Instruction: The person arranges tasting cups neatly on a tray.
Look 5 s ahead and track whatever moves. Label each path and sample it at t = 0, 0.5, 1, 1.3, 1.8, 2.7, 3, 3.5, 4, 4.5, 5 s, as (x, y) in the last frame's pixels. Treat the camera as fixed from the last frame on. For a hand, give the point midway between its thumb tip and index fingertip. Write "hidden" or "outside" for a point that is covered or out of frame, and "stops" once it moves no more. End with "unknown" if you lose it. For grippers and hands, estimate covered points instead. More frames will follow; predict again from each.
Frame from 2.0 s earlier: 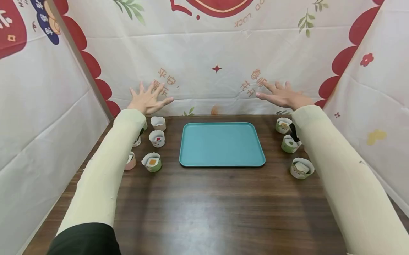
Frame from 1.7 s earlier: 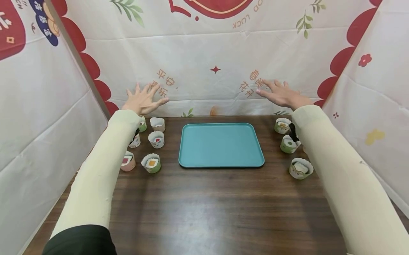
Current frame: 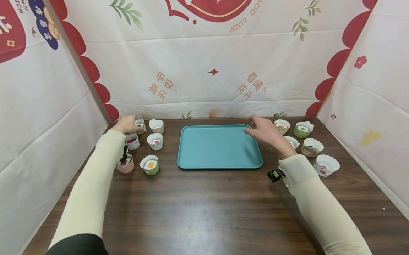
green paper cup with red-centered sushi: (139, 127) (139, 127) (140, 127) (141, 126) (141, 119) (152, 109) (158, 110) (171, 114) (183, 117) (188, 123) (190, 127)
left hand: (147, 124) (145, 125) (146, 128) (146, 127) (146, 119) (158, 109) (165, 108) (178, 112) (190, 116) (194, 122) (196, 125)
right hand: (251, 124) (254, 135) (262, 141) (264, 143) stops

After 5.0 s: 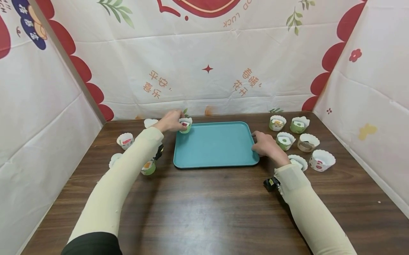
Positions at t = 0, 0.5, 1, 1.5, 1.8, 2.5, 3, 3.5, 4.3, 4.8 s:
left hand: (192, 124) (193, 125) (192, 123) (192, 124) (193, 125) (183, 115) (167, 112) (161, 118) (160, 123) (159, 124)

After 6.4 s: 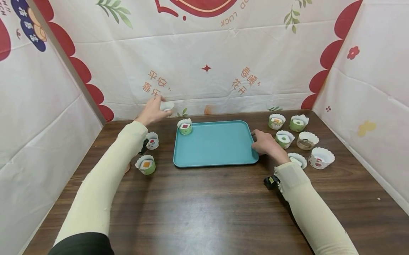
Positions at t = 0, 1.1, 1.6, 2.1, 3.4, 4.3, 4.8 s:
pale pink paper cup: (167, 109) (192, 111) (197, 119) (200, 123) stops
left hand: (174, 106) (199, 107) (205, 116) (207, 120) (202, 111) (171, 105) (157, 117)

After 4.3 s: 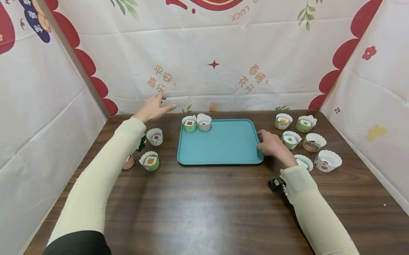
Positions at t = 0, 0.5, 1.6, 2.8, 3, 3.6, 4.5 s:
white patterned cup with red sushi: (131, 137) (131, 137) (131, 137) (132, 133) (133, 128) (144, 116) (171, 108)
left hand: (177, 101) (162, 113) (141, 135) (139, 131) (141, 125) (152, 112) (178, 104)

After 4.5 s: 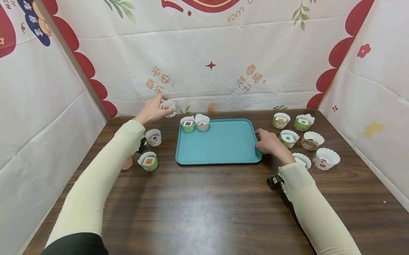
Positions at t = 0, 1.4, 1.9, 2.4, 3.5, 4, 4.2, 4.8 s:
white patterned cup with red sushi: (168, 108) (206, 109) (213, 111) (218, 114) (219, 121) stops
left hand: (176, 105) (215, 106) (222, 108) (226, 112) (227, 120) (226, 120) (226, 121) (229, 118)

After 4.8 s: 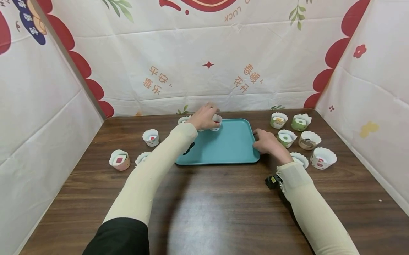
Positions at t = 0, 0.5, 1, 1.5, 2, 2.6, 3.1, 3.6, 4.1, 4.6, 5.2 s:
white patterned cup with pink-dot sushi: (151, 137) (151, 137) (151, 137) (151, 137) (151, 137) (151, 137) (150, 137) (150, 136) (149, 136) (149, 133) (153, 123)
left hand: (226, 118) (220, 111) (197, 107) (177, 109) (160, 113) (159, 125) (160, 134) (159, 135) (159, 134) (159, 130) (163, 120)

